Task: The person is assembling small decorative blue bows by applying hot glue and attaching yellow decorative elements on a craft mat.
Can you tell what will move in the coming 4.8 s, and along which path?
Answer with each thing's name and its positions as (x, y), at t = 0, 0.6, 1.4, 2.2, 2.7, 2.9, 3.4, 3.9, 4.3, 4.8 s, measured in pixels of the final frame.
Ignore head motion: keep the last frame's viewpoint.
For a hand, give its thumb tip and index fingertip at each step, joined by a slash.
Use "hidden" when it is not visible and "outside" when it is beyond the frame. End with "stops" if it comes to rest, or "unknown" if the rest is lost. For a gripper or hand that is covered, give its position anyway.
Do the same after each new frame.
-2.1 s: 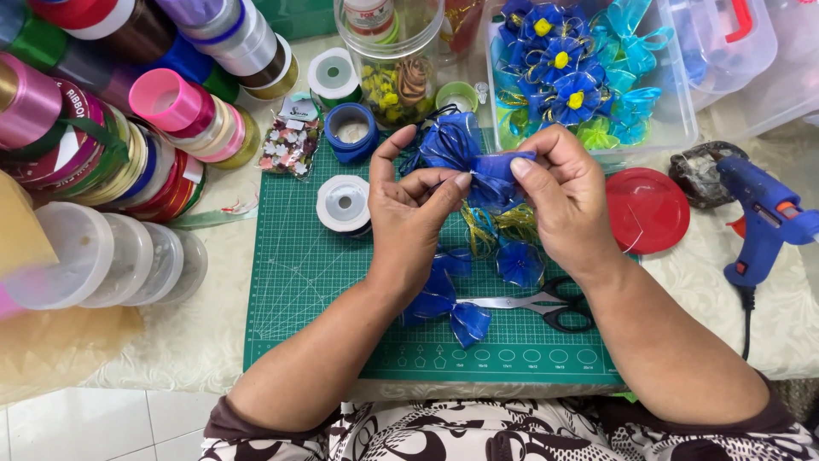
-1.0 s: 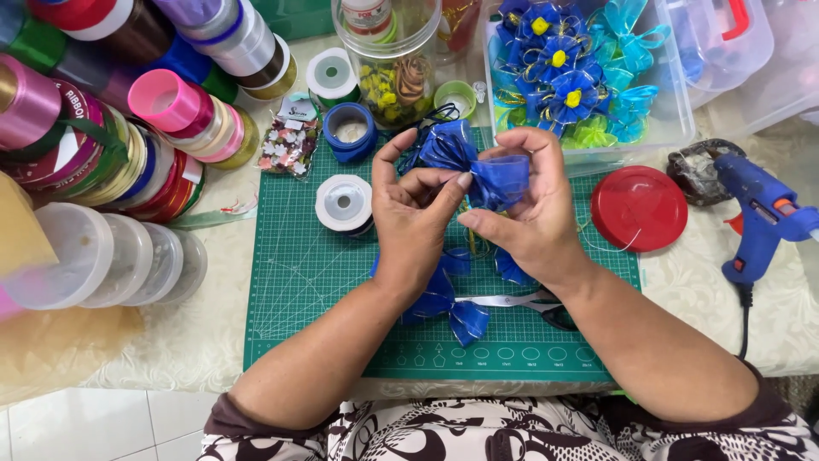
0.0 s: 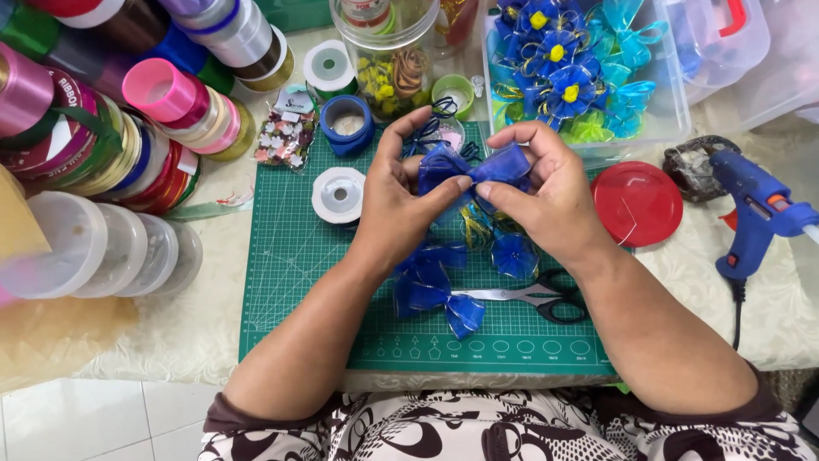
large blue organza ribbon bow: (471, 175) (475, 178) (436, 169) (404, 158) stops
gold ribbon loop bow: hidden hidden (509, 209) (494, 191) (517, 157) (488, 209) (489, 171) (488, 186) (453, 170) (450, 167)
left hand: (467, 180)/(430, 109) (468, 185)/(435, 113) (436, 166)/(417, 126) (482, 199)/(478, 158) (448, 188)/(462, 133) (460, 178)/(470, 148) (462, 182)/(453, 143) (473, 196)/(465, 148) (449, 166)/(428, 116) (444, 161)/(402, 107)
right hand: (484, 187)/(497, 140) (486, 183)/(498, 140) (535, 209)/(537, 207) (512, 196)/(512, 190) (538, 167)/(539, 163) (498, 207)/(502, 205) (501, 196)/(523, 167) (504, 169)/(509, 166) (491, 178)/(493, 182) (454, 233)/(471, 188)

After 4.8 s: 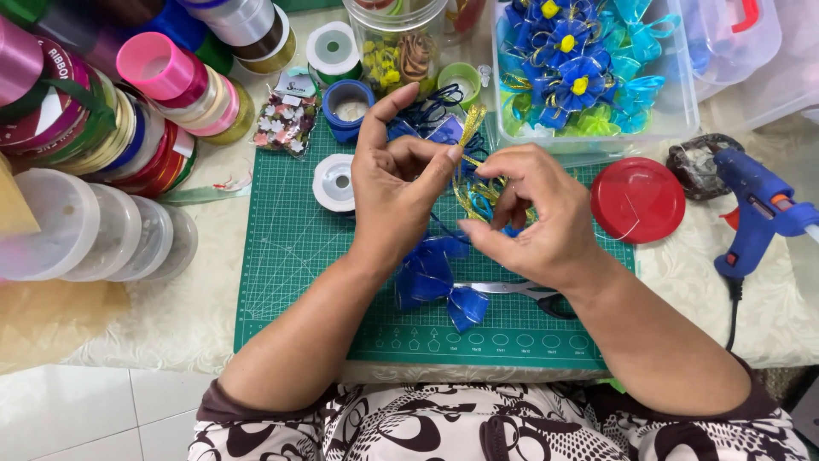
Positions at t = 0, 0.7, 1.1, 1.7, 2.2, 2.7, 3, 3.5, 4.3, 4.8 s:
gold ribbon loop bow: (463, 154) (482, 163) (481, 166) (488, 159) (476, 165) (477, 171) (474, 166) (496, 179) (481, 187) (482, 185)
left hand: (456, 148)/(414, 91) (472, 163)/(432, 89) (475, 167)/(432, 87) (478, 163)/(425, 88) (479, 164)/(419, 85) (481, 171)/(424, 72) (473, 166)/(412, 77) (488, 185)/(439, 82) (482, 202)/(469, 101) (479, 202)/(485, 116)
right hand: (462, 223)/(483, 176) (511, 155)/(518, 160) (486, 174)/(493, 174) (492, 171)/(494, 180) (481, 177)/(490, 183) (497, 167)/(497, 152) (486, 173)/(492, 165) (506, 167)/(518, 144) (483, 187)/(491, 184) (486, 181)/(485, 173)

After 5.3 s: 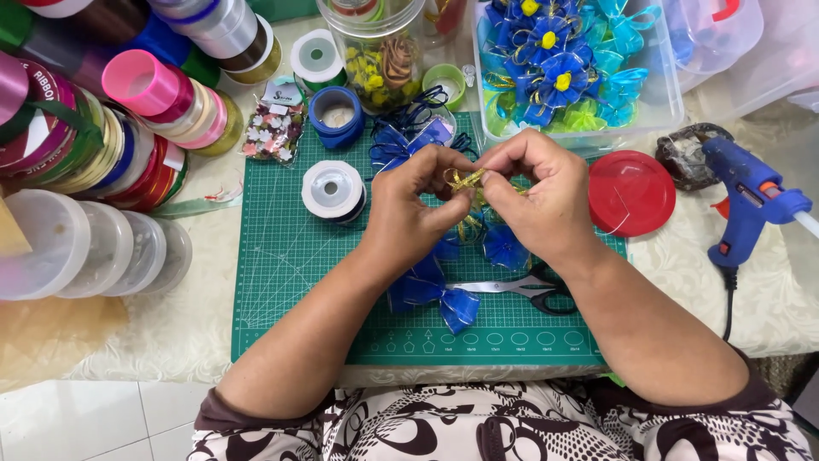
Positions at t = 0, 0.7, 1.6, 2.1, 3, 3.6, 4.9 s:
gold ribbon loop bow: (468, 181) (470, 178) (470, 179) (481, 184) (454, 161) (462, 170) (472, 180)
left hand: (470, 191)/(472, 167) (467, 189)/(439, 113) (470, 185)/(427, 105) (480, 192)/(445, 111) (452, 162)/(405, 97) (461, 174)/(414, 96) (462, 185)/(437, 123)
right hand: (487, 171)/(486, 170) (489, 158)/(493, 151) (488, 152)/(486, 150) (493, 153)/(501, 124) (481, 166)/(483, 133) (490, 159)/(488, 157) (472, 187)/(476, 174)

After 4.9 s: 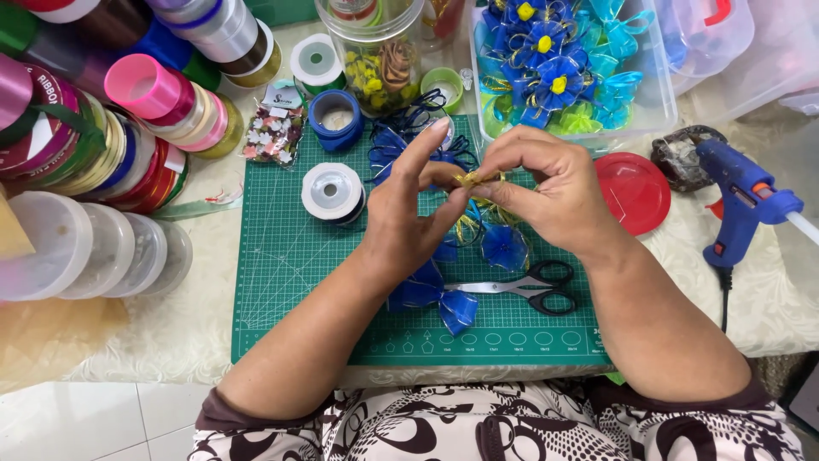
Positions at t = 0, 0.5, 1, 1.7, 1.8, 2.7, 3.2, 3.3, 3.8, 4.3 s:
gold ribbon loop bow: (470, 181) (484, 202) (499, 217) (499, 223) (501, 227) (506, 232) stops
blue hot glue gun: (743, 193) (743, 193) (743, 193) (710, 258) (679, 272) (633, 271) stops
left hand: (460, 187)/(435, 125) (465, 206)/(472, 215) (470, 217)/(493, 261) (488, 254)/(488, 271) (490, 256)/(492, 272) (505, 273)/(505, 277) (511, 274)/(504, 279) (512, 274)/(503, 280) (509, 274)/(502, 278) (503, 269)/(501, 279)
right hand: (469, 188)/(473, 175) (599, 254)/(606, 211) (731, 261)/(782, 244) (683, 283)/(670, 259) (658, 298)/(643, 275) (616, 291)/(608, 282) (618, 291)/(608, 289) (617, 292)/(608, 290) (617, 293)/(613, 299) (617, 291)/(615, 300)

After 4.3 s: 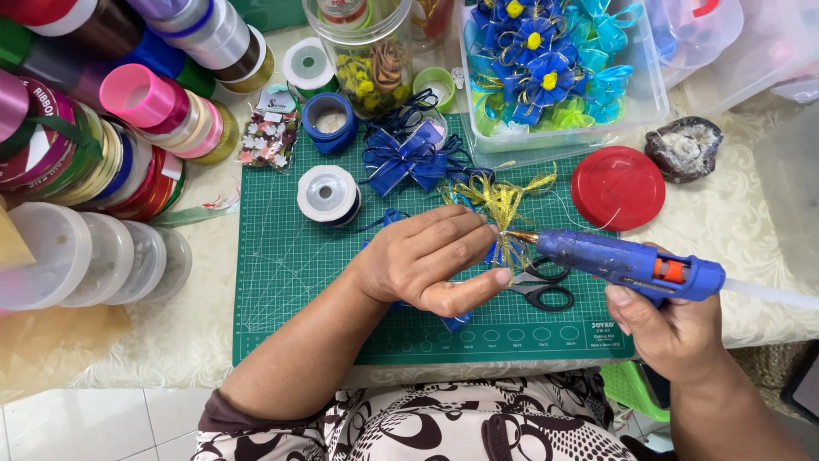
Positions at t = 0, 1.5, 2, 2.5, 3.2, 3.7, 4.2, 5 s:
large blue organza ribbon bow: (408, 158) (408, 158) (409, 161) (468, 138) (471, 166) stops
gold ribbon loop bow: (502, 230) (344, 110) (371, 117) (472, 200) (471, 187) (471, 183) stops
blue hot glue gun: (628, 265) (679, 191) stops
left hand: (499, 266)/(496, 276) (343, 123)/(301, 108) (368, 130)/(325, 107) (462, 215)/(422, 152) (461, 193)/(421, 158) (461, 190)/(418, 155) (460, 188)/(418, 154) (469, 190)/(426, 149)
right hand: (615, 285)/(613, 294) (440, 159)/(424, 121) (426, 156)/(433, 156) (489, 144)/(494, 134) (492, 175)/(502, 165) (486, 176)/(500, 164) (495, 173)/(494, 159) (475, 182)/(494, 146)

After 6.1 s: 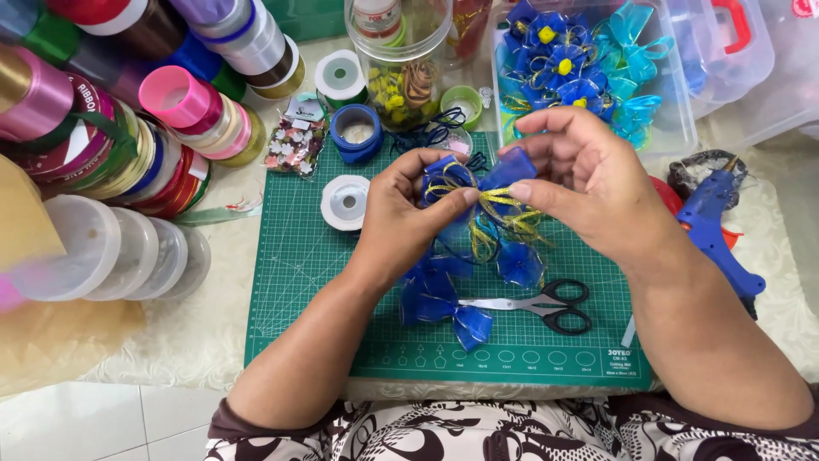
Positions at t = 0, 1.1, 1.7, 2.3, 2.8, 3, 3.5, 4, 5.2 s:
large blue organza ribbon bow: (479, 190) (389, 126) (431, 150) (443, 159) (464, 173) (468, 176) (488, 186) stops
gold ribbon loop bow: (481, 195) (388, 128) (431, 150) (444, 161) (465, 174) (470, 177) (489, 191) stops
blue hot glue gun: (710, 224) (710, 224) (710, 224) (710, 224) (699, 224) (769, 230) (582, 271) (578, 264) (575, 264)
left hand: (477, 193)/(462, 162) (384, 131)/(338, 96) (421, 155)/(394, 113) (438, 166)/(413, 120) (460, 181)/(432, 130) (464, 185)/(440, 132) (480, 200)/(455, 142) (483, 200)/(457, 141) (479, 195)/(455, 139)
right hand: (514, 189)/(520, 130) (813, 224)/(795, 222) (707, 252)/(720, 233) (653, 272)/(672, 246) (698, 255)/(724, 224) (744, 254)/(761, 229) (576, 289)/(578, 269) (573, 282)/(576, 269) (569, 284)/(571, 273)

